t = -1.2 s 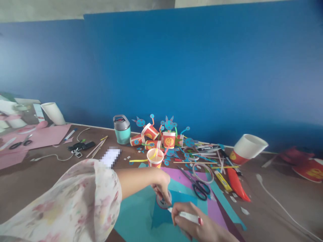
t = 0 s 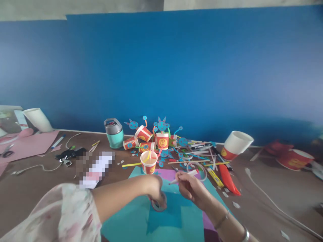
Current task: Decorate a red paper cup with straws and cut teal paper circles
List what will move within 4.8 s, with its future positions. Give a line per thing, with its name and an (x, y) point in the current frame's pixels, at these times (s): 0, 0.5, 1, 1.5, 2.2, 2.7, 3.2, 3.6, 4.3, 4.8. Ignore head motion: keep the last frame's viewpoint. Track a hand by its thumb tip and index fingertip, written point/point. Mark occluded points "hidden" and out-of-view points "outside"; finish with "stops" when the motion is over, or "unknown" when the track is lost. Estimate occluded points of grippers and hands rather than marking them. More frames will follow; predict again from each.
white marker with red end: (184, 177) (186, 180) (187, 181) (186, 181) (187, 190) (183, 193) (179, 188) (171, 183) (183, 210) (181, 193)
small clear tape roll: (159, 202) (158, 200) (171, 199) stops
left hand: (164, 211)/(154, 203) (159, 213)/(158, 192) (171, 213)/(171, 192) stops
right hand: (178, 176)/(177, 182) (182, 172)/(171, 176) (184, 172)/(175, 176) (182, 175)/(178, 180) (179, 188)/(179, 194) (177, 192)/(177, 199) (174, 189)/(179, 196) (173, 189)/(175, 194) (180, 204)/(174, 208) (176, 194)/(174, 199)

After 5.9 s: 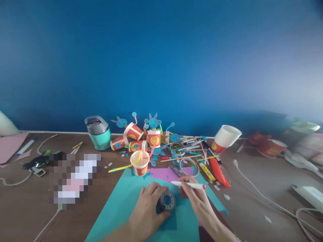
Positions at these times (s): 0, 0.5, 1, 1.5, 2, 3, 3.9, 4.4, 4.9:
white marker with red end: (188, 185) (188, 190) (187, 191) (189, 190) (191, 195) (190, 206) (181, 187) (172, 184) (182, 212)
small clear tape roll: (167, 200) (171, 200) (172, 199) (173, 199) (172, 199) (172, 199) (174, 198) (174, 200) (172, 198)
left hand: (167, 215)/(169, 191) (172, 214)/(173, 192) (173, 210)/(172, 192) (172, 208)/(171, 190) (172, 211)/(172, 191) (173, 206)/(171, 192) (175, 211)/(172, 193) (175, 211)/(171, 192) (169, 204)/(172, 190)
right hand: (181, 181)/(178, 185) (181, 186)/(177, 186) (182, 187)/(176, 186) (182, 185)/(177, 185) (185, 188)/(184, 199) (181, 198)/(183, 208) (179, 185)/(181, 193) (176, 189)/(177, 193) (181, 203)/(175, 204)

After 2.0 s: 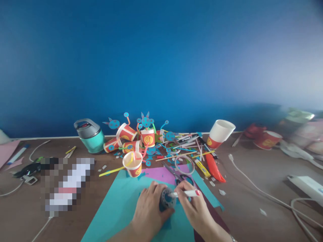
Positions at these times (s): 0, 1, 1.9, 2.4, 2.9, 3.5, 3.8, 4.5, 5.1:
white marker with red end: (185, 194) (184, 204) (175, 186) (167, 183) (177, 211) (181, 205) (187, 189) (186, 192) (177, 181)
small clear tape roll: (168, 198) (168, 197) (170, 197) (170, 198) (168, 197) (169, 196) (170, 197) (156, 189) (149, 187)
left hand: (168, 210)/(167, 190) (169, 205)/(167, 191) (171, 210)/(167, 192) (171, 209)/(167, 191) (165, 203)/(168, 189) (168, 208)/(168, 191) (171, 209)/(168, 191) (161, 190)/(157, 188) (150, 194)/(147, 178)
right hand: (178, 186)/(178, 198) (175, 197)/(178, 207) (173, 184)/(176, 191) (171, 188)/(172, 192) (175, 202)/(169, 203) (173, 202)/(174, 207) (178, 184)/(180, 192) (179, 185)/(174, 186) (175, 174)/(168, 174)

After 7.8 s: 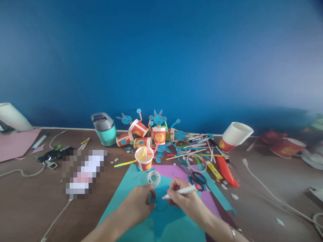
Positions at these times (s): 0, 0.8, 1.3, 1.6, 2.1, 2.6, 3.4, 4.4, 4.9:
white marker with red end: (181, 192) (174, 199) (173, 200) (173, 200) (175, 200) (177, 201) (177, 202) (172, 203) (183, 190)
left hand: (150, 205)/(156, 200) (149, 206)/(155, 194) stops
right hand: (167, 190)/(172, 196) (161, 198)/(166, 202) (161, 198)/(165, 202) (161, 197)/(166, 202) (163, 196)/(167, 201) (165, 198)/(169, 202) (166, 202)/(168, 204) (162, 201)/(165, 204) (168, 185)/(173, 192)

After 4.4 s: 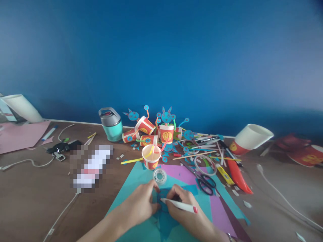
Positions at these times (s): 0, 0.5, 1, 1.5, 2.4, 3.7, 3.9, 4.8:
white marker with red end: (179, 205) (190, 193) (187, 198) (186, 197) (190, 197) (186, 198) (191, 192) (187, 199)
right hand: (168, 202)/(171, 205) (175, 186)/(179, 194) (173, 194)/(179, 199) (173, 192)/(180, 198) (178, 194)/(183, 197) (173, 192)/(179, 197) (176, 186)/(183, 194) (173, 194)/(180, 198)

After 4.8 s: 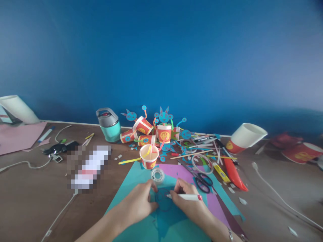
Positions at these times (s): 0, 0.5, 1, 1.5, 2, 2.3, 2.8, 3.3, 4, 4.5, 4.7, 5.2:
white marker with red end: (185, 197) (186, 196) (186, 196) (185, 196) (185, 195) (184, 195) (191, 191) (179, 198) stops
right hand: (171, 192)/(177, 197) (173, 191)/(179, 195) (174, 192)/(179, 196) (174, 191)/(179, 195) (173, 191)/(179, 196) (173, 190)/(178, 195) (175, 185)/(182, 193) (166, 192)/(173, 197) (165, 194)/(172, 199) (167, 193)/(174, 198) stops

